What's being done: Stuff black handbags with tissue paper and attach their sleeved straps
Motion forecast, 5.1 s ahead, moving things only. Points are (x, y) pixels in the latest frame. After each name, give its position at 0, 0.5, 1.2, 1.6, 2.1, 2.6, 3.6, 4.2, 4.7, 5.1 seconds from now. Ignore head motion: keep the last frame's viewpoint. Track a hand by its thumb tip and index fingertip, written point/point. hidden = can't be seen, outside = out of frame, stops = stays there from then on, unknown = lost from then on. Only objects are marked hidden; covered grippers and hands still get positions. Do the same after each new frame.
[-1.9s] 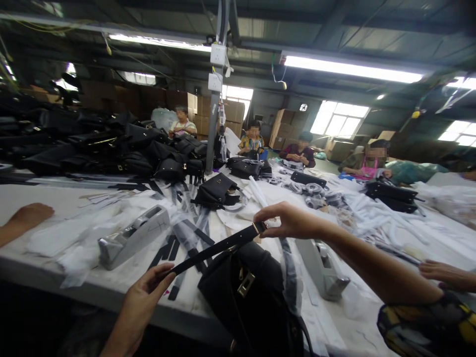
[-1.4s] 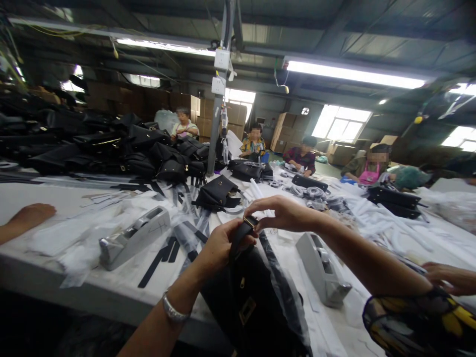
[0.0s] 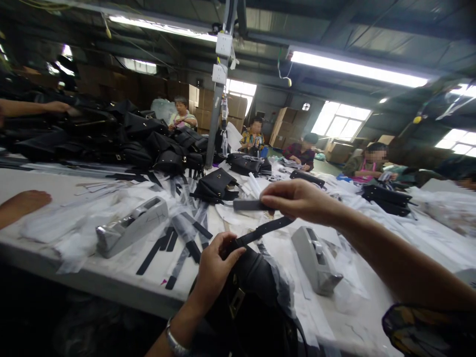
black handbag with gold clasp: (249, 302) (245, 309) (243, 306) (243, 303) (240, 300) (238, 298) (261, 307) (259, 305) stops
black buckled strap with plastic sleeve: (257, 233) (246, 246) (227, 252) (231, 250) (222, 249) (240, 233) (259, 238) (260, 242) (257, 234) (257, 234)
left hand: (243, 248)/(236, 234) (241, 253)/(236, 242) (237, 254)/(235, 243) (228, 254)/(224, 245) (176, 272)/(168, 264) (219, 242)/(223, 230) (256, 234)/(251, 250) (262, 236)/(262, 226) (257, 225)/(257, 231) (247, 231)/(256, 225)
right hand: (263, 202)/(259, 206) (253, 235)/(255, 238) (235, 249)/(239, 246) (231, 261)/(229, 248) (235, 253)/(233, 245) (244, 247)/(224, 223) (278, 226)/(270, 225) (269, 231)/(258, 223) (266, 228)/(255, 215) (267, 225)/(256, 215)

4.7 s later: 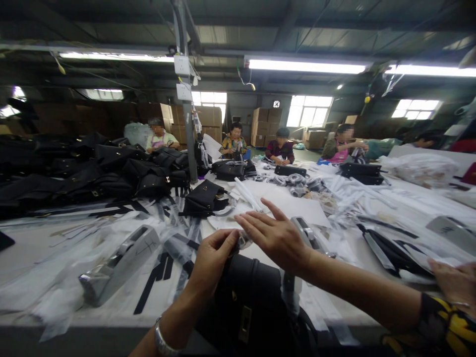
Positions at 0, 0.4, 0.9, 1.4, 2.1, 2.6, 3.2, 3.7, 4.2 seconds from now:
black handbag with gold clasp: (249, 305) (247, 306) (244, 303) (256, 283) (252, 248) (254, 251) (255, 266) stops
black buckled strap with plastic sleeve: (242, 239) (242, 239) (237, 237) (232, 214) (253, 219) (245, 221) (237, 226) (235, 225) (248, 226)
left hand: (240, 231)/(243, 235) (232, 239)/(240, 231) (204, 268)/(216, 263) (227, 252)/(225, 237) (258, 275)/(250, 265) (263, 277)/(255, 271) (249, 262)/(240, 258) (250, 267)/(238, 261) (258, 279)/(251, 276)
right hand: (249, 231)/(236, 221) (249, 229)/(238, 221) (256, 223)/(242, 217) (248, 185)/(235, 181) (277, 212)/(275, 192) (256, 246)/(260, 247) (249, 256)/(255, 264) (251, 270)/(246, 263) (249, 260)/(244, 259)

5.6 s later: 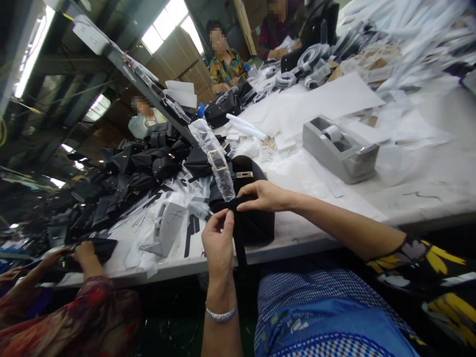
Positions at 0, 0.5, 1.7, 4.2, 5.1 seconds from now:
black buckled strap with plastic sleeve: (218, 164) (219, 167) (213, 170) hidden (202, 183)
clear plastic sleeve: hidden hidden hidden (178, 220) (207, 258)
left hand: (232, 213)/(230, 211) (231, 211)/(228, 209) (232, 211)/(230, 214) (188, 223)/(186, 221) (194, 248)/(199, 245)

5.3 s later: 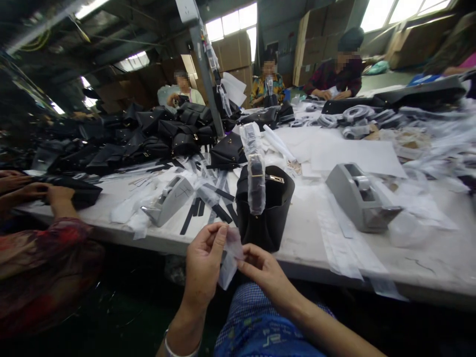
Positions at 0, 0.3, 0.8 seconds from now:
clear plastic sleeve: (230, 258) (238, 266) (254, 287)
left hand: (227, 230)/(227, 229) (228, 232)/(229, 232) (243, 259)/(240, 248)
right hand: (236, 262)/(235, 261) (243, 281)/(245, 279) (253, 275)/(252, 277)

